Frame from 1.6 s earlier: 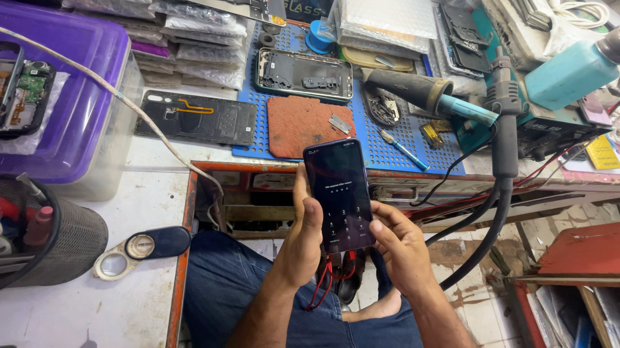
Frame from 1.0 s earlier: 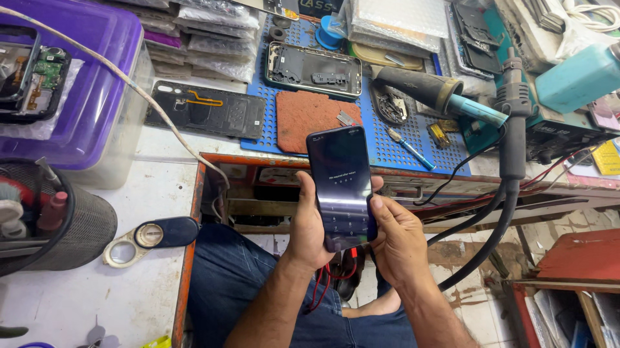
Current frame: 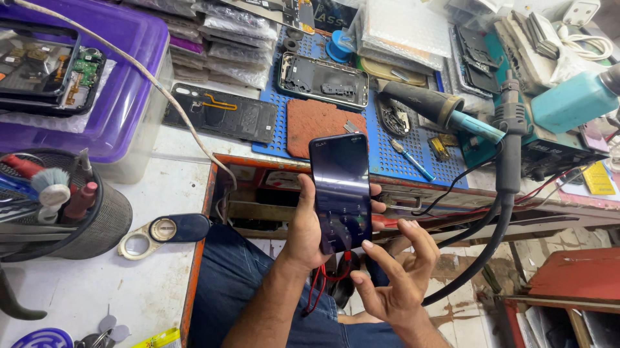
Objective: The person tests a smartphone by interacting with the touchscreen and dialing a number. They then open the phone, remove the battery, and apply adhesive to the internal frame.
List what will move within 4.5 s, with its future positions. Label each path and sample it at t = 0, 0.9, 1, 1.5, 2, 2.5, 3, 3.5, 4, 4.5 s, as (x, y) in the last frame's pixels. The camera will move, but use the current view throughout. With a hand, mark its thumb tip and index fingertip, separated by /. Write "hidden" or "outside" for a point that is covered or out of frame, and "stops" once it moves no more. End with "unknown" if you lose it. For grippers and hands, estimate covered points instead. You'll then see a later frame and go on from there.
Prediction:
right hand: (351, 271)/(368, 244) (331, 273)/(342, 247) (327, 276)/(336, 250) (350, 249)/(378, 198) (355, 246)/(376, 198) (361, 257)/(375, 213) (344, 272)/(358, 238) (338, 272)/(349, 245) (337, 275)/(350, 244) (355, 274)/(372, 246)

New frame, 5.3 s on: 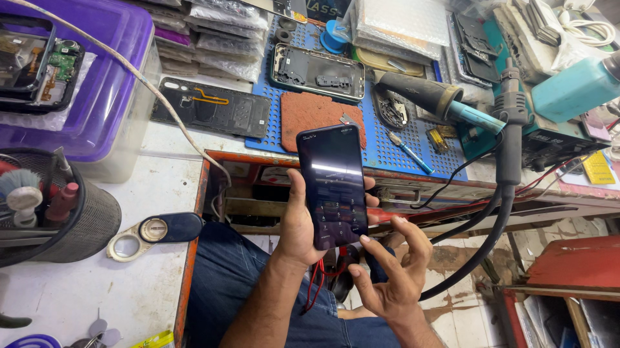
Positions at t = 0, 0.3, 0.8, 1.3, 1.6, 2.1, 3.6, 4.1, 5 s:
left hand: (285, 171)/(358, 171) (286, 171)/(359, 171) (282, 175)/(357, 173) (286, 172)/(364, 177) (287, 173)/(362, 175) (288, 172)/(365, 178) (288, 177)/(363, 180) (292, 174)/(369, 185) (292, 175)/(372, 186)
right hand: (350, 265)/(365, 239) (332, 270)/(353, 228) (326, 271)/(344, 226) (343, 283)/(360, 251) (349, 268)/(366, 240) (350, 269)/(368, 241) (377, 224)/(383, 179) (335, 251)/(331, 220) (355, 271)/(362, 239)

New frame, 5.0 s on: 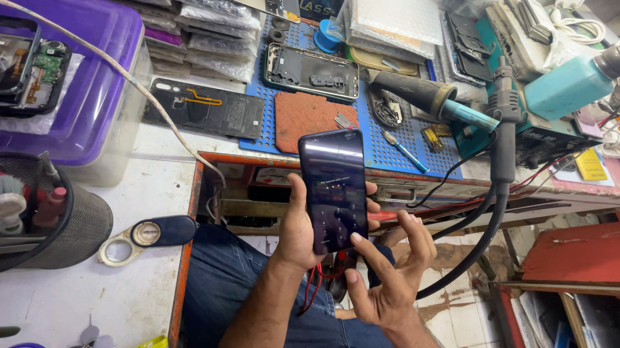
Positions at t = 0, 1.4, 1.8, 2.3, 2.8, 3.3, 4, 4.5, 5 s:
left hand: (286, 175)/(366, 184) (282, 174)/(360, 180) (285, 174)/(361, 179) (284, 178)/(356, 175) (293, 175)/(361, 177) (289, 174)/(362, 181) (285, 172)/(367, 184) (291, 173)/(362, 178) (292, 171)/(374, 183)
right hand: (351, 269)/(357, 237) (353, 266)/(369, 240) (351, 266)/(365, 242) (346, 255)/(371, 218) (327, 249)/(364, 186) (343, 264)/(374, 220) (355, 265)/(376, 229) (378, 231)/(394, 197) (358, 253)/(368, 235)

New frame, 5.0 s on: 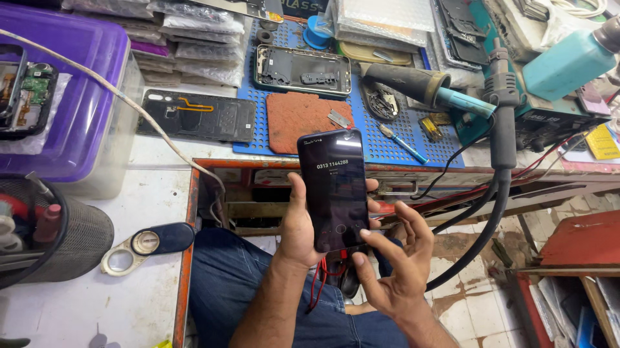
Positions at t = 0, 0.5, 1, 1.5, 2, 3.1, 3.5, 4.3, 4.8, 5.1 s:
blue-edged smartphone: (334, 190) (334, 191) (331, 189) (332, 190) (330, 190) (327, 189) (318, 186) (325, 196) (329, 192) (325, 189)
left hand: (285, 173)/(369, 179) (283, 176)/(359, 174) (281, 176)/(357, 173) (282, 177)/(361, 177) (282, 178)/(353, 168) (279, 181)/(351, 168) (269, 179)/(343, 163) (282, 187)/(347, 170) (282, 185)/(353, 175) (274, 183)/(344, 168)
right hand: (358, 251)/(366, 231) (334, 264)/(345, 235) (312, 273)/(321, 243) (344, 270)/(361, 236) (347, 259)/(367, 223) (326, 255)/(353, 203) (312, 293)/(332, 240) (310, 206)/(343, 144) (304, 226)/(330, 167) (301, 278)/(318, 221)

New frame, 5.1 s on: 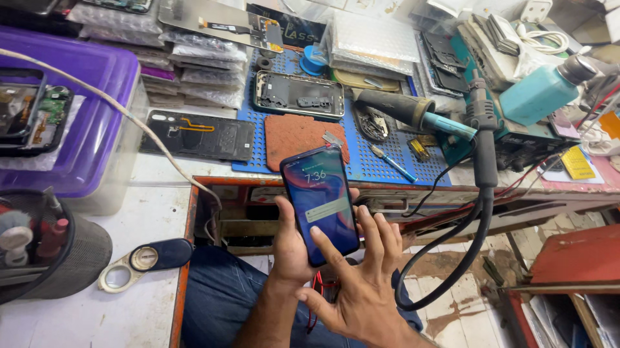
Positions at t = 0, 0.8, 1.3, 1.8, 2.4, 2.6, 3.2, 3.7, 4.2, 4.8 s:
red charging cable: (315, 290) (315, 290) (315, 290) (315, 290) (315, 290) (315, 290) (315, 290) (320, 291) (330, 288) (330, 284)
left hand: (272, 198)/(338, 183) (273, 198)/(353, 191) (282, 204)/(345, 191) (277, 199)/(340, 194) (277, 202)/(337, 195) (281, 201)/(340, 194) (279, 201)/(335, 192) (264, 195)/(335, 187) (265, 200)/(334, 192) (271, 199)/(340, 191)
right hand: (299, 290)/(315, 234) (330, 280)/(355, 235) (318, 238)/(347, 185) (350, 224)/(365, 201) (350, 221)/(361, 204) (351, 222)/(364, 202) (347, 220)/(359, 202) (331, 276)/(339, 253) (333, 265)/(339, 260) (341, 257)/(339, 250)

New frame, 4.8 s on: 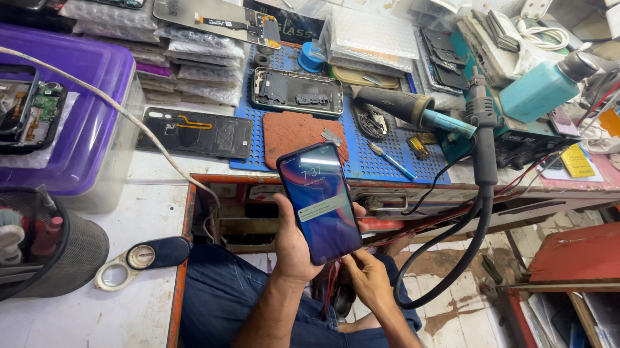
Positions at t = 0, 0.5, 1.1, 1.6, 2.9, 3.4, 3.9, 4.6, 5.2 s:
blue-edged smartphone: (320, 202) (338, 210) (335, 205) (346, 202) (338, 238) (339, 236) (340, 232) (340, 234) (343, 226)
left hand: (272, 197)/(341, 189) (292, 195)/(361, 197) (290, 188)/(360, 198) (310, 196)/(341, 186) (318, 262)/(364, 222) (323, 261)/(361, 226) (325, 250)/(376, 207) (336, 251)/(372, 198) (337, 243)/(374, 197)
right hand: (343, 254)/(340, 248) (342, 277)/(340, 235) (388, 243)/(383, 220) (362, 248)/(370, 227) (354, 222)/(357, 211) (354, 226)/(353, 211) (359, 222)/(373, 211) (342, 265)/(351, 216) (351, 263)/(371, 221)

